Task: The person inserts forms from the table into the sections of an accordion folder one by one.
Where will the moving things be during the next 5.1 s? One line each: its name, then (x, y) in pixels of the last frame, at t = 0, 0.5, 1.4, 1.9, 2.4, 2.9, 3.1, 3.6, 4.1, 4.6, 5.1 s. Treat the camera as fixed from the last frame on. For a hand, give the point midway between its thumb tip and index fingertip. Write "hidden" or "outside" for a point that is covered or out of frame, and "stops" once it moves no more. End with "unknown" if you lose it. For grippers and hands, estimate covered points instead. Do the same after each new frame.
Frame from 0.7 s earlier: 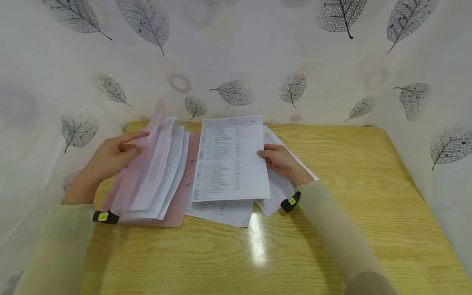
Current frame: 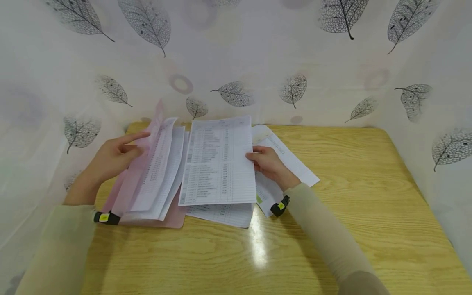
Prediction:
white printed table form: (220, 160) (219, 158) (213, 160) (209, 163) (200, 170) (200, 170) (196, 170) (192, 174) (186, 177) (183, 176) (178, 176)
right hand: (246, 152) (245, 150) (239, 151) (235, 154) (224, 161) (224, 160) (218, 161) (206, 166) (190, 172) (184, 172) (179, 173)

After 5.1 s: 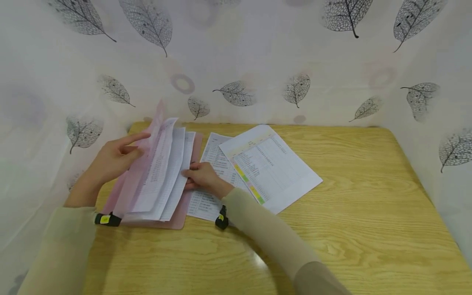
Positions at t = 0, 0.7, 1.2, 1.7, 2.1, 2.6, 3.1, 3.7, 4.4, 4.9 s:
right hand: (181, 173) (182, 176) (177, 175) (186, 173) (208, 163) (247, 149) (273, 144) (285, 141) stops

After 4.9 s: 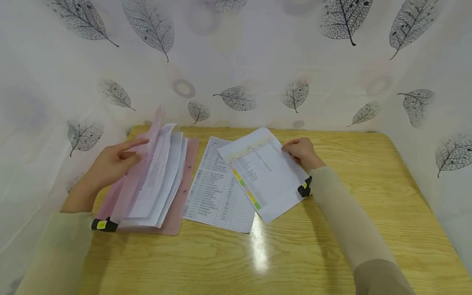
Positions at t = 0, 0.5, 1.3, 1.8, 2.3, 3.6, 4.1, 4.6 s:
form with yellow and green stripes: (265, 173) (267, 172) (263, 175) (257, 165) (250, 163) (225, 170) (218, 173) (216, 171)
right hand: (284, 149) (287, 146) (283, 151) (283, 152) (274, 154) (251, 160) (245, 162) (243, 159)

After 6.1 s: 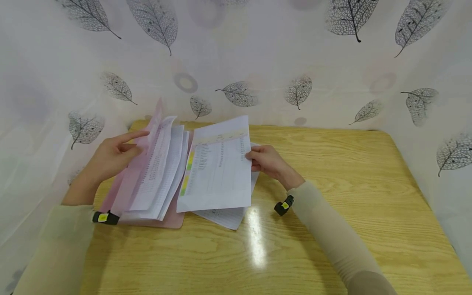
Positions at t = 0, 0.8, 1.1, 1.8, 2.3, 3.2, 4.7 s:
form with yellow and green stripes: (218, 166) (218, 168) (217, 167) (224, 174) (221, 172) (219, 163) (214, 167)

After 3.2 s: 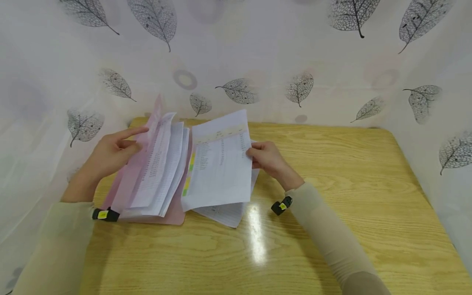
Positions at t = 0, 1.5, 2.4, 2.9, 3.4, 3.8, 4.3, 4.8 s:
form with yellow and green stripes: (219, 161) (214, 165) (203, 166) (201, 168) (208, 169) (205, 170) (213, 168) (204, 164)
right hand: (245, 150) (242, 152) (228, 155) (227, 160) (234, 155) (233, 157) (236, 149) (227, 155)

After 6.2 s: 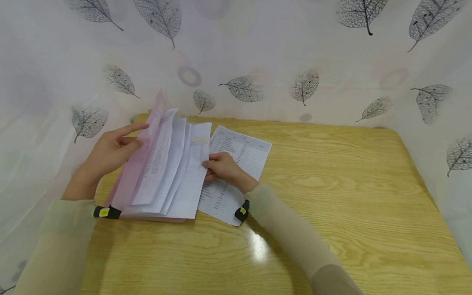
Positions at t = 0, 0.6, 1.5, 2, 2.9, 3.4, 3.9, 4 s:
pink accordion folder: (153, 168) (152, 167) (149, 167) (145, 167) (141, 167) stops
form with yellow and green stripes: (191, 170) (186, 171) (182, 171) (173, 170) hidden hidden hidden hidden
left hand: (144, 132) (143, 132) (138, 131) (136, 132) (129, 132) stops
right hand: (200, 164) (191, 165) (187, 167) (175, 167) (183, 160) (223, 147) (260, 140) (266, 139)

